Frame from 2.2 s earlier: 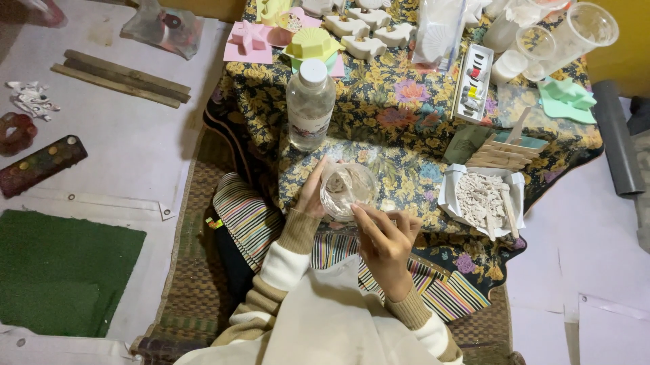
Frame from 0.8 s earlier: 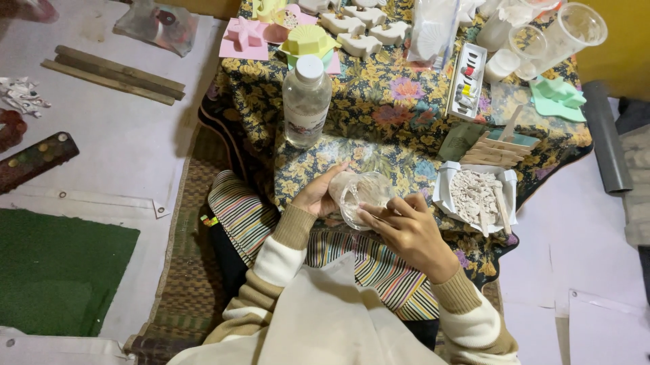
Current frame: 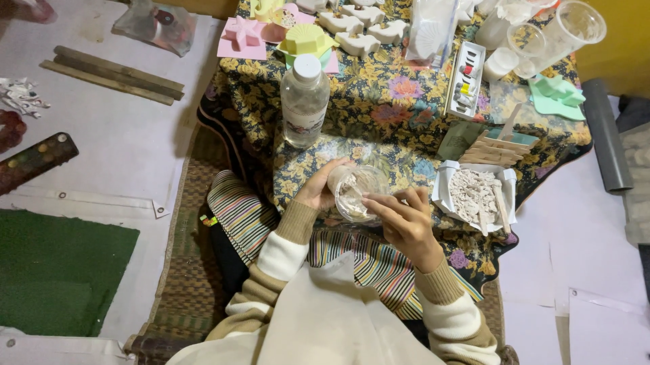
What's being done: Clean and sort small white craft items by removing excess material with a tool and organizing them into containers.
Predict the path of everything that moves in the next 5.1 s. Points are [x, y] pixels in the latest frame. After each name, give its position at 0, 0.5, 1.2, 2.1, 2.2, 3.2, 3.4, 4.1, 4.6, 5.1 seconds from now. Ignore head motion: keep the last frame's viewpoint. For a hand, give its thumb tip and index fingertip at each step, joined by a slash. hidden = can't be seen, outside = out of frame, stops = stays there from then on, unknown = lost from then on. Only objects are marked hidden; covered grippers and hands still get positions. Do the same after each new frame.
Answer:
clear plastic cup with plaster residue: [357, 191] [354, 187] [350, 193] [352, 195] [352, 193] [443, 153] [460, 155] [494, 140] [492, 139] [487, 139]
thin scraping stick: [361, 195] [361, 190] [348, 203] [351, 201] [354, 205] [488, 194] [496, 200] [505, 189] [507, 174] [506, 175]
left hand: [347, 160]/[357, 168] [333, 154]/[350, 155] [336, 159]/[342, 165] [344, 162]/[349, 167] [343, 164]/[347, 169] [428, 114]/[421, 117] [478, 127]/[466, 119] [508, 149]/[505, 119] [503, 152]/[489, 133] [497, 160]/[488, 124]
right hand: [386, 208]/[363, 204] [369, 203]/[360, 197] [361, 210]/[348, 208] [370, 217]/[353, 207] [371, 218]/[356, 207] [503, 208]/[500, 204] [511, 208]/[508, 205] [517, 198]/[513, 191] [518, 182]/[515, 176] [513, 179]/[510, 175]

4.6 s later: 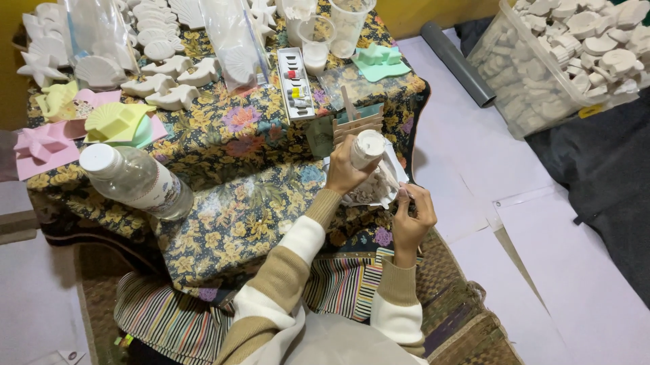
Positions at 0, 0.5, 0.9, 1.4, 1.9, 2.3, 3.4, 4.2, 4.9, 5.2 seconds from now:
clear plastic cup with plaster residue: [367, 154] [364, 156] [359, 157] [367, 153] [362, 158] [364, 151] [238, 156] [238, 167] stops
thin scraping stick: [393, 182] [393, 183] [404, 181] [410, 184] [402, 182] [399, 178] [406, 188] [372, 215] [390, 190] [389, 175]
plaster-coated plastic spoon: [377, 263] [377, 263] [377, 263] [377, 263] [377, 263] [377, 263] [377, 263] [368, 199] [355, 202] [353, 206]
left hand: [384, 158]/[365, 146] [384, 166]/[360, 138] [381, 153]/[360, 133] [385, 151]/[368, 130] [369, 124]/[361, 122] [380, 145]/[367, 118] [268, 176]/[234, 158] [369, 201]/[375, 211] [355, 204]/[361, 208] [355, 205]/[361, 208]
right hand: [405, 185]/[401, 181] [400, 184]/[396, 181] [416, 188]/[412, 183] [428, 193]/[422, 185] [412, 191]/[413, 184] [404, 195]/[408, 185] [416, 194]/[418, 186] [370, 209]/[373, 207] [392, 191]/[397, 192] [393, 173]/[394, 176]

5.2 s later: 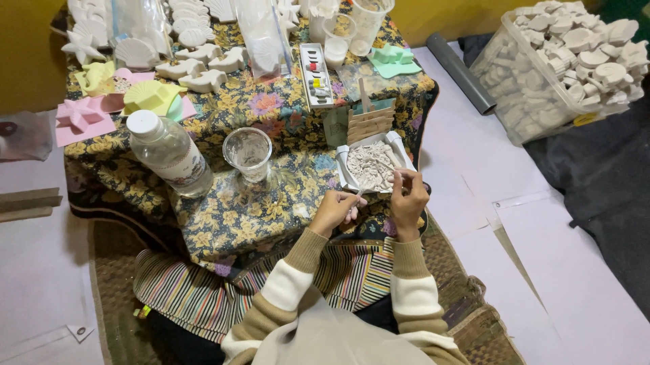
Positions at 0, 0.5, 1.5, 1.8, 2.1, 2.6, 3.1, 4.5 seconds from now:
thin scraping stick: [392, 171] [375, 193] [376, 192] [377, 188] [375, 195] [390, 190] [376, 190] [388, 172]
right hand: [396, 169]/[397, 172] [378, 198]/[381, 200] [376, 198]/[378, 199] [379, 195]/[377, 193] [376, 209]/[375, 210] [400, 200]/[400, 207] [379, 201]/[380, 204] [396, 164]/[399, 169]

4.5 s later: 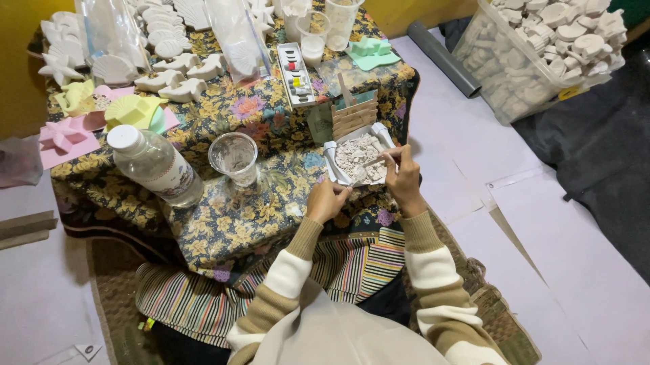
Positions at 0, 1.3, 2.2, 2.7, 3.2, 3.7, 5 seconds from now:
thin scraping stick: [376, 160] [372, 165] [374, 163] [375, 169] [386, 177] stops
right hand: [383, 152]/[386, 157] [376, 160]/[381, 163] [383, 156]/[386, 161] [382, 166]/[386, 170] [395, 179]/[395, 184] [400, 182]/[400, 188] [402, 179]/[395, 188]

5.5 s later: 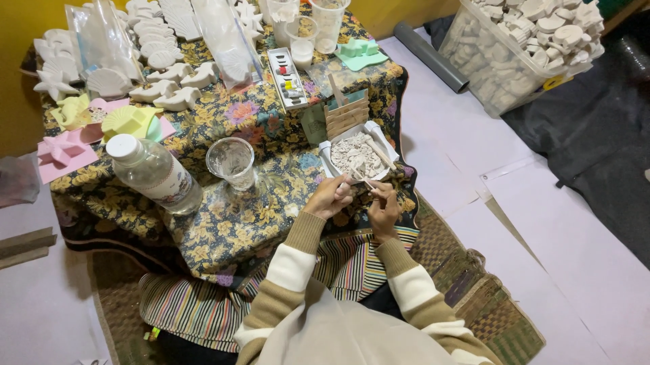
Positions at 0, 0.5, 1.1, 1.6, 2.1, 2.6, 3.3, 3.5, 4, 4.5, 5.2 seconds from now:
thin scraping stick: [367, 181] [384, 169] [380, 175] [377, 176] [379, 176] [375, 176] [383, 169] [385, 166] [371, 167] [367, 161] [369, 158]
plaster-coated plastic spoon: [348, 174] [352, 172] [351, 177] [351, 176] [352, 174] [352, 174] [354, 172] [352, 170] [354, 170] [375, 152] [381, 153]
left hand: [347, 174]/[354, 179] [346, 178]/[348, 185] [345, 179]/[348, 193] [347, 182]/[349, 197] [348, 182]/[350, 198] [348, 182]/[350, 197] [350, 183]/[351, 199] [349, 184]/[350, 199] [348, 175]/[349, 183] [359, 182]/[360, 174] [322, 180]/[324, 171]
right hand: [378, 187]/[373, 195] [396, 171]/[393, 180] [397, 176]/[391, 185] [398, 175]/[391, 184] [398, 174]/[392, 184] [394, 172]/[390, 183] [399, 173]/[398, 182] [399, 172]/[399, 182] [371, 177]/[373, 179] [370, 180]/[375, 172] [386, 179]/[388, 177]

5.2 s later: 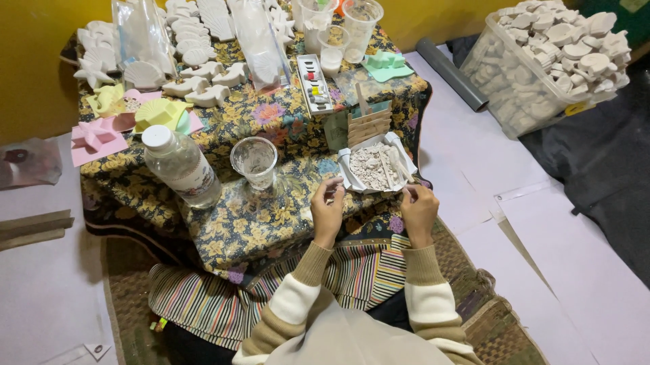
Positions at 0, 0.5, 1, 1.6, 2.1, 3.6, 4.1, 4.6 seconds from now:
plaster-coated plastic spoon: [398, 165] [393, 160] [377, 171] [387, 163] [386, 155] [389, 164] stops
teal sandpaper sheet: [370, 108] [370, 108] [370, 108] [370, 108] [370, 108] [380, 103] [384, 113] [329, 205]
left hand: [340, 187]/[342, 178] [285, 196]/[282, 189] [252, 213]/[252, 210] [257, 213]/[257, 210] [227, 221]/[226, 219] [230, 222]/[228, 216] [233, 219]/[231, 216] [311, 215]/[314, 203]
right hand: [401, 191]/[404, 190] [407, 186]/[406, 175] [388, 183]/[396, 181] [408, 170]/[409, 167] [400, 168]/[405, 166] [399, 93]/[398, 88] [410, 119]/[411, 116] [335, 221]/[348, 218]

